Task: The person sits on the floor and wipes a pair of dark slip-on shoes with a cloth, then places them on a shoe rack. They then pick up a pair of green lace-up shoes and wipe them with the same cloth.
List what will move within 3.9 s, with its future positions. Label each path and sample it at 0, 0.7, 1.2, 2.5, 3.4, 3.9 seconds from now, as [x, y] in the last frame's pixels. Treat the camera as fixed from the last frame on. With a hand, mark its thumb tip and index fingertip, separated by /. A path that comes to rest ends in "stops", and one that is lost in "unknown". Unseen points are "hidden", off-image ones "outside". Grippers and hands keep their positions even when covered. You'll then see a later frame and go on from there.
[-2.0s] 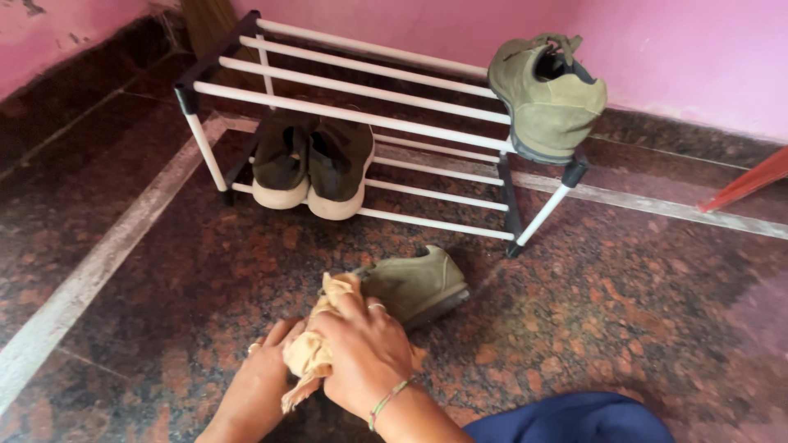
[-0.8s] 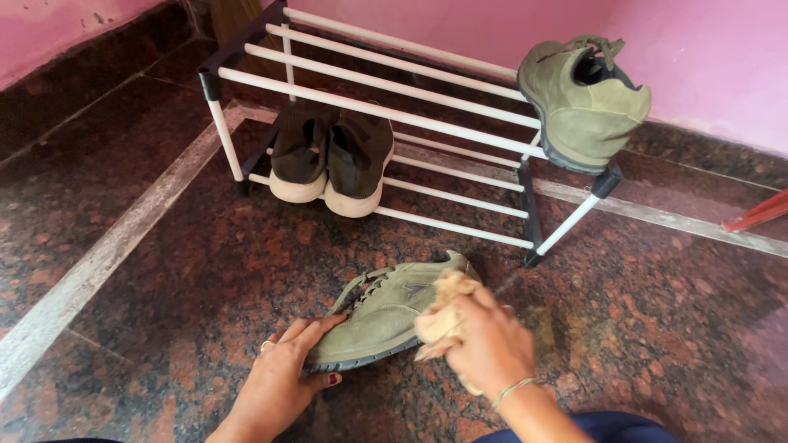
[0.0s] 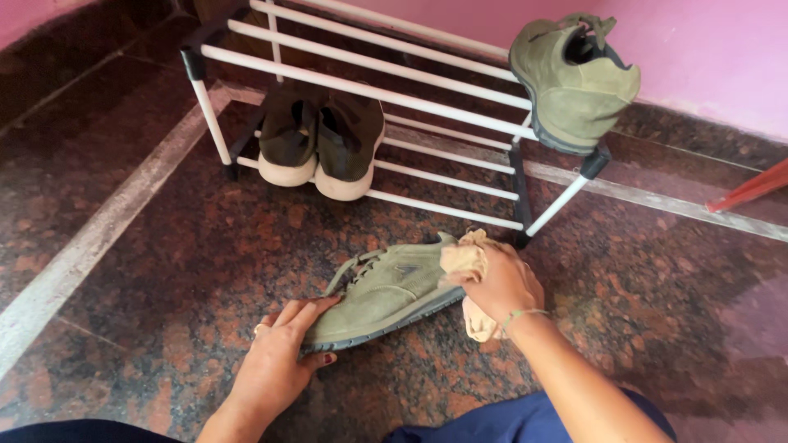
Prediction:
green lace-up shoe: [388, 293] [387, 298] [410, 278] [379, 297] stops
beige cloth: [469, 271] [447, 252] [343, 294] [437, 294] [440, 285] [455, 291]
left hand: [332, 362]/[339, 293] [333, 362]/[340, 293] [330, 363]/[334, 303] [333, 357]/[333, 287] [347, 355]/[334, 289] [343, 352]/[330, 287]
right hand: [459, 279]/[468, 243] [440, 268]/[438, 240] [356, 314]/[357, 281] [444, 326]/[443, 288] [443, 310]/[444, 267] [442, 296]/[439, 274]

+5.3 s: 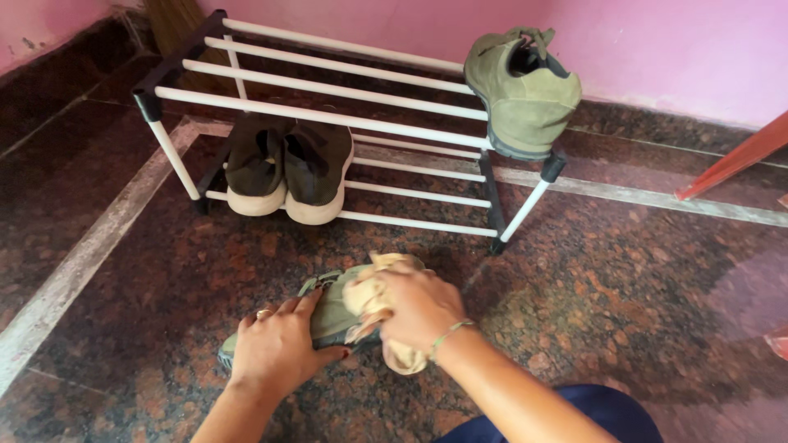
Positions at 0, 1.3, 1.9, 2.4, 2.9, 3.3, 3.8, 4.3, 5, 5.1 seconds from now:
beige cloth: [374, 298] [305, 306] [395, 272] [412, 284] [329, 335] [410, 319] [349, 332] [365, 330] [342, 321] [317, 329]
left hand: [341, 356]/[314, 288] [342, 366]/[325, 306] [339, 365]/[323, 294] [340, 363]/[321, 290] [343, 346]/[315, 296] [340, 363]/[318, 289] [336, 357]/[318, 291] [338, 355]/[318, 289] [330, 355]/[317, 296] [320, 350]/[315, 301]
right hand: [380, 325]/[375, 287] [324, 310]/[321, 294] [395, 283]/[403, 258] [413, 312]/[408, 269] [346, 365]/[343, 313] [404, 346]/[398, 304] [364, 369]/[348, 312] [379, 355]/[378, 316] [355, 335]/[363, 293] [330, 348]/[331, 307]

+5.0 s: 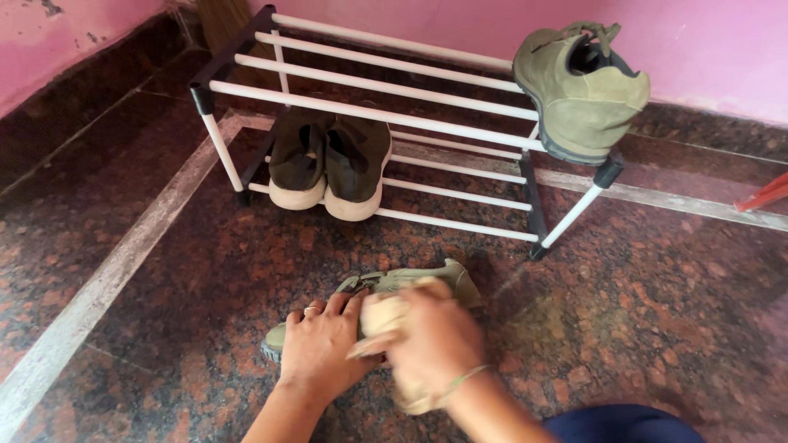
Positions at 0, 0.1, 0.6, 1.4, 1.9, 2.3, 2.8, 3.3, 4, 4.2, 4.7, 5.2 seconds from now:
green lace-up shoe: [373, 303] [379, 305] [380, 313] [382, 313] [377, 318] [374, 325] [379, 314] [374, 316] [352, 320] [349, 324] [353, 329] [354, 335]
beige cloth: [384, 322] [360, 330] [457, 298] [448, 287] [422, 275] [371, 294] [464, 282] [408, 321] [354, 352] [353, 352] [425, 346] [371, 296]
left hand: [370, 356]/[358, 296] [359, 350]/[356, 301] [380, 366]/[364, 288] [379, 366]/[365, 290] [376, 368]/[364, 293] [381, 366]/[369, 302] [379, 364]/[360, 291] [373, 366]/[359, 295] [326, 363]/[340, 299] [343, 366]/[345, 302] [355, 376]/[355, 283] [356, 373]/[352, 301]
right hand: [397, 337]/[405, 296] [372, 349]/[374, 308] [446, 309]/[452, 273] [442, 295]/[456, 264] [414, 293]/[414, 269] [388, 302]/[384, 269] [462, 295]/[460, 253] [420, 357]/[410, 315] [368, 376]/[359, 351] [377, 366]/[362, 353] [442, 373]/[423, 339] [375, 305]/[378, 289]

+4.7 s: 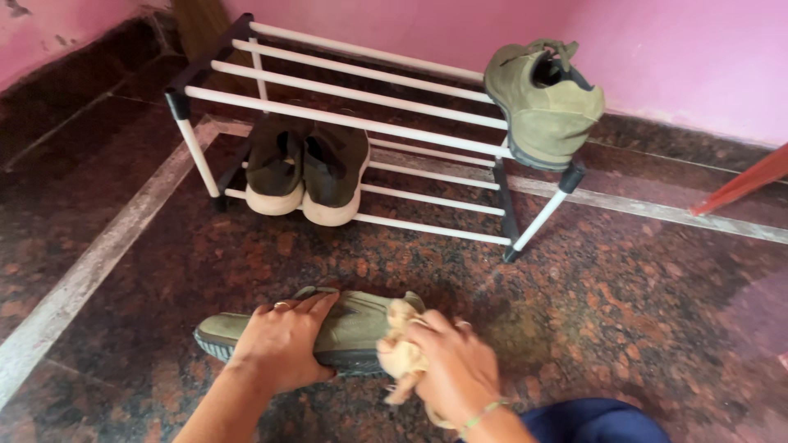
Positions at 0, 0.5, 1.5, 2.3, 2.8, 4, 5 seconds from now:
beige cloth: [401, 349] [348, 301] [348, 298] [365, 287] [366, 344] [377, 284] [400, 286]
left hand: [332, 380]/[333, 288] [334, 378]/[330, 307] [332, 379]/[324, 318] [335, 378]/[333, 297] [327, 370]/[331, 289] [334, 372]/[336, 290] [334, 373]/[337, 291]
right hand: [418, 376]/[399, 343] [352, 310]/[356, 294] [362, 305]/[366, 290] [383, 296]/[385, 285] [384, 365]/[376, 332] [390, 291]/[393, 276] [392, 300]/[404, 275]

